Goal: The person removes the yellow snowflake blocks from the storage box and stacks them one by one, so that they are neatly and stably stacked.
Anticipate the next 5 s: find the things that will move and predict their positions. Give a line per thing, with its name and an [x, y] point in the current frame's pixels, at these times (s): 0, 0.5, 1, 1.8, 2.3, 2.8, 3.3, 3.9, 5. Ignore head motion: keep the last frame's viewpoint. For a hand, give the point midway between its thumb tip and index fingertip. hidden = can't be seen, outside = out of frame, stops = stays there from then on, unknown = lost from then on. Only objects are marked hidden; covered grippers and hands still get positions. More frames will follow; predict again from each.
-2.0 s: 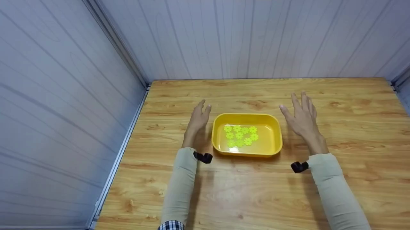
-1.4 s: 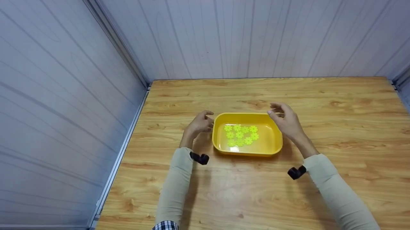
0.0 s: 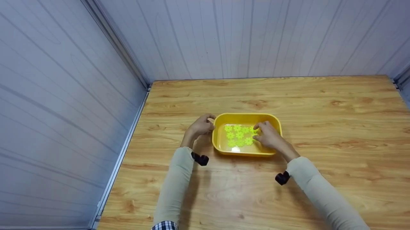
yellow snowflake block: [254, 135] [254, 135] [255, 136] [253, 136] [259, 122] [275, 115] [288, 117] [293, 123] [301, 127]
right hand: [252, 132] [253, 135] [254, 136] [252, 131] [261, 119] [277, 111] [290, 113] [295, 119] [304, 125]

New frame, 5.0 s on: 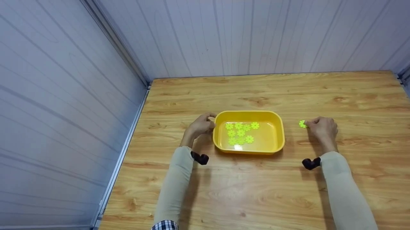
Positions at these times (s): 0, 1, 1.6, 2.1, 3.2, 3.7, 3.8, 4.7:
right hand: [305, 122] [295, 104] [276, 103] [260, 111] [247, 132] [247, 136] [247, 137] [247, 131]

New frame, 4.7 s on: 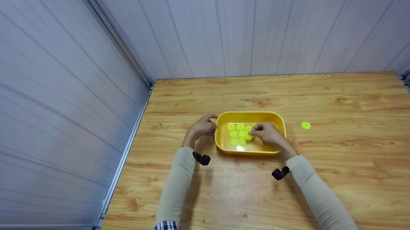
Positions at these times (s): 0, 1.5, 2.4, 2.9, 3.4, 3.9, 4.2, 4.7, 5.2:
yellow snowflake block: [249, 136] [276, 112] [297, 117] [306, 120] [308, 123] stops
right hand: [249, 132] [278, 108] [298, 114] [309, 117] [310, 120] [309, 121] [308, 121] [308, 121] [306, 115]

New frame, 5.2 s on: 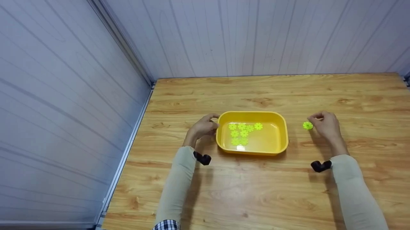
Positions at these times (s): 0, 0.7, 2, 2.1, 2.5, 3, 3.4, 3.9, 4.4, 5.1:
yellow snowflake block: [258, 127] [258, 127] [258, 127] [258, 127] [258, 127] [258, 127] [258, 130] [255, 133] [254, 125] [261, 117]
right hand: [308, 115] [286, 109] [257, 117] [257, 118] [256, 122] [257, 125] [257, 130] [255, 129] [255, 122] [264, 114]

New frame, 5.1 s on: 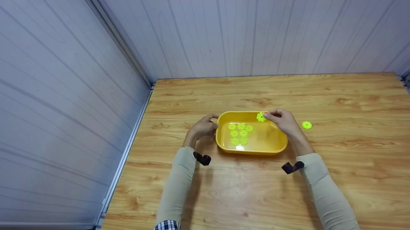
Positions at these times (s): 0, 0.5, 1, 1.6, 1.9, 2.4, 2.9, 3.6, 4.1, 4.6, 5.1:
yellow snowflake block: [261, 117] [275, 112] [290, 113] [304, 117] [309, 119] [308, 123] stops
right hand: [263, 114] [277, 109] [293, 110] [307, 114] [310, 117] [311, 121] [310, 122] [310, 122] [315, 117] [308, 108] [291, 105]

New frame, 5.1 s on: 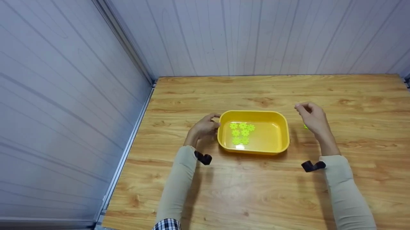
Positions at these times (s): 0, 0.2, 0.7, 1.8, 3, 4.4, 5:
yellow snowflake block: [250, 128] [250, 128] [250, 128] [250, 128] [252, 127] [255, 123] [266, 116]
right hand: [294, 105] [287, 105] [271, 110] [254, 122] [249, 126] [255, 119] [268, 111]

